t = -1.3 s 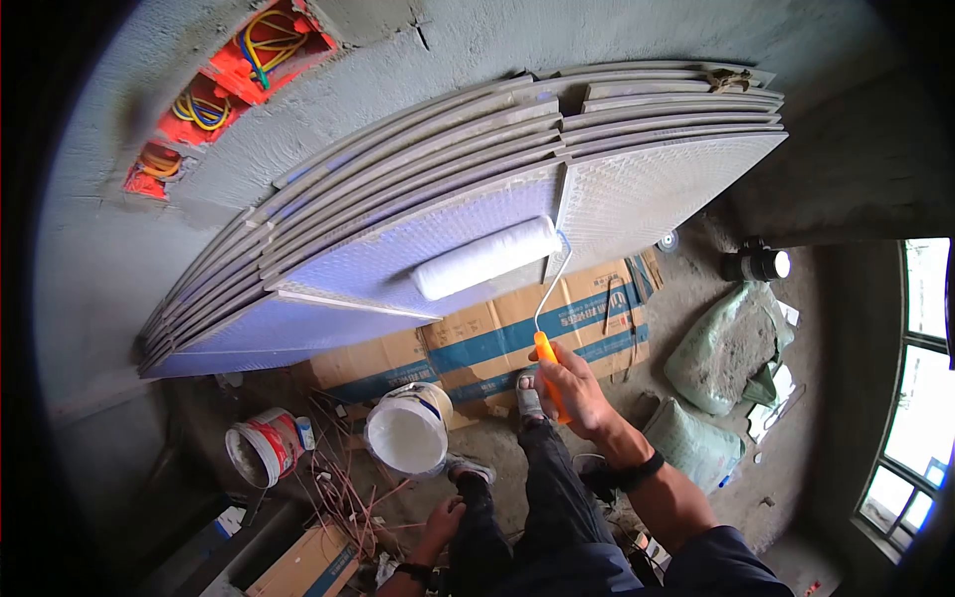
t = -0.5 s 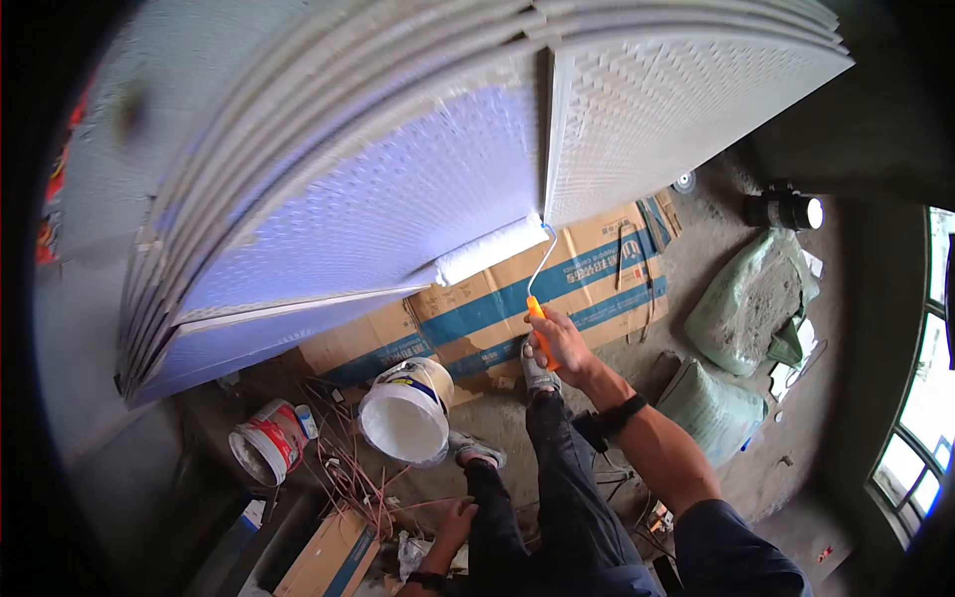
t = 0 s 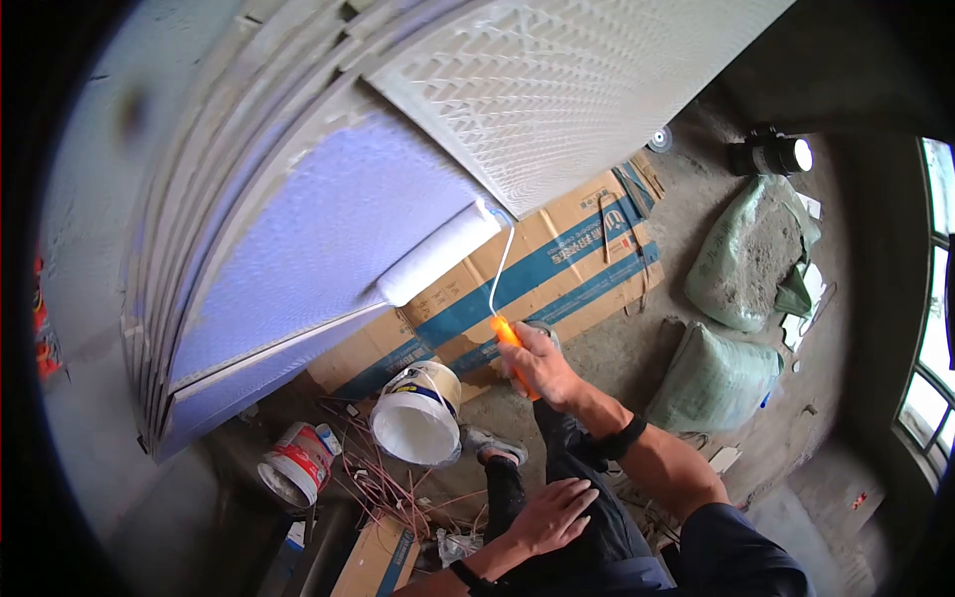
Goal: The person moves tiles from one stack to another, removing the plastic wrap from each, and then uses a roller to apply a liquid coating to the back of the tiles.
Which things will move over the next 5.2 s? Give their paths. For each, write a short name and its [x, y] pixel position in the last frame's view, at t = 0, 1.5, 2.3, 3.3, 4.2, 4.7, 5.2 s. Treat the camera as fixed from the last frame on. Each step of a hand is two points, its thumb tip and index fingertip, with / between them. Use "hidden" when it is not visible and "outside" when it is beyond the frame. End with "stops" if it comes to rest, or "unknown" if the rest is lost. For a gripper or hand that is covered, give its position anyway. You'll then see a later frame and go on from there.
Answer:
paint roller with orange handle: [439, 255] [495, 245] [424, 275] [642, 238] [600, 146] [588, 141] [561, 206]
left hand: [587, 518]/[596, 491] [563, 464]/[567, 446] [531, 503]/[530, 488] [474, 516]/[468, 501] [599, 486]/[586, 471] [601, 485]/[592, 468] [597, 456]/[591, 446]
right hand: [506, 343]/[500, 340] [517, 278]/[516, 282] [512, 367]/[506, 363] [772, 463]/[724, 441] [717, 254]/[696, 272] [720, 258]/[692, 273] [598, 228]/[598, 241]

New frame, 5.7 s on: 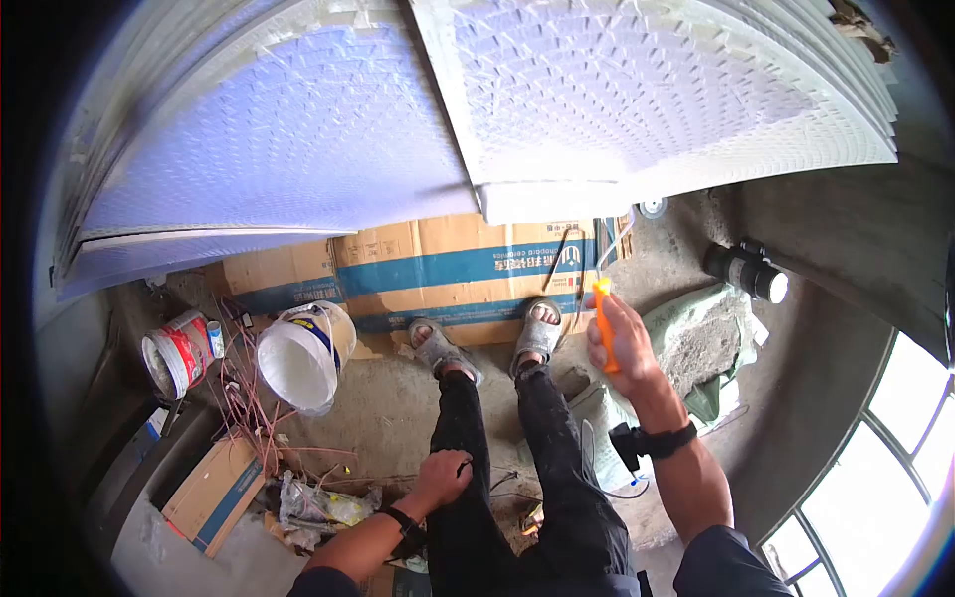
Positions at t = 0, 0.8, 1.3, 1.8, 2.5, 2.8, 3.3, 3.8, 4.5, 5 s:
paint roller with orange handle: [555, 203] [555, 216] [646, 195] [586, 217] [606, 216] [618, 215] [820, 184] [772, 199] [868, 199] [785, 205]
large tile with textured back: [634, 119] [634, 119] [634, 119] [634, 119] [634, 119] [634, 119] [634, 119] [634, 119] [611, 134] [601, 151]
left hand: [469, 467]/[468, 459] [461, 460]/[461, 452] [467, 458]/[466, 450] [453, 444]/[454, 436] [447, 439]/[447, 432] [449, 440]/[448, 431] [455, 482]/[445, 464] [476, 482]/[464, 465] [883, 201]/[906, 155] [862, 207]/[896, 148]
right hand: [608, 297]/[590, 305] [583, 271]/[574, 282] [690, 314]/[664, 321] [602, 257]/[595, 267] [626, 265]/[614, 273] [635, 270]/[627, 277] [826, 367]/[793, 363] [786, 338]/[758, 344] [844, 382]/[816, 380] [787, 333]/[758, 327]

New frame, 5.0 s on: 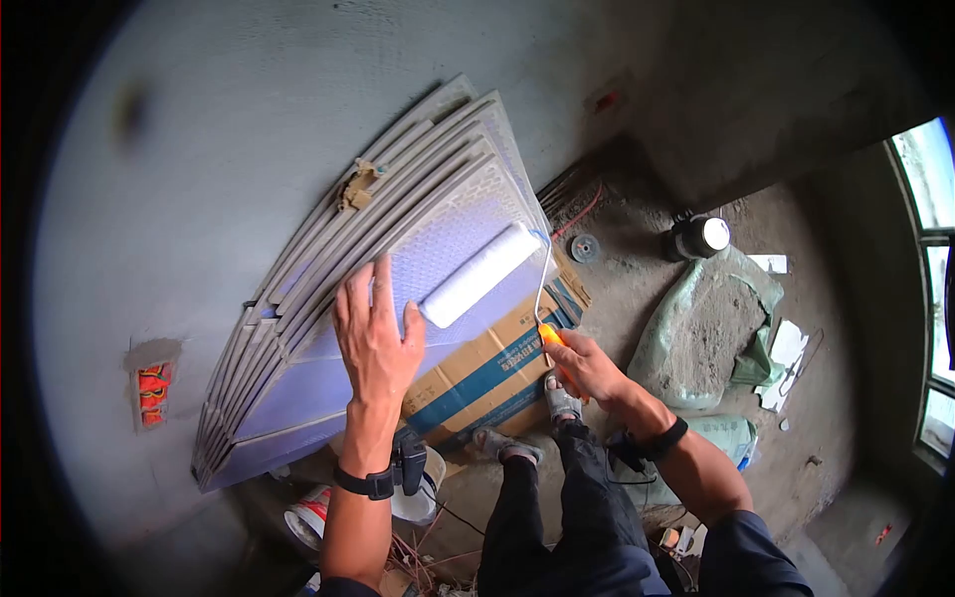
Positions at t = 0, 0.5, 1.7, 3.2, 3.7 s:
paint roller with orange handle: [480, 276] [441, 240] [500, 269] [481, 254] [470, 257]
left hand: [405, 304]/[385, 256] [389, 296]/[367, 254] [366, 283]/[359, 237] [364, 309]/[356, 240] [356, 310]/[346, 239]

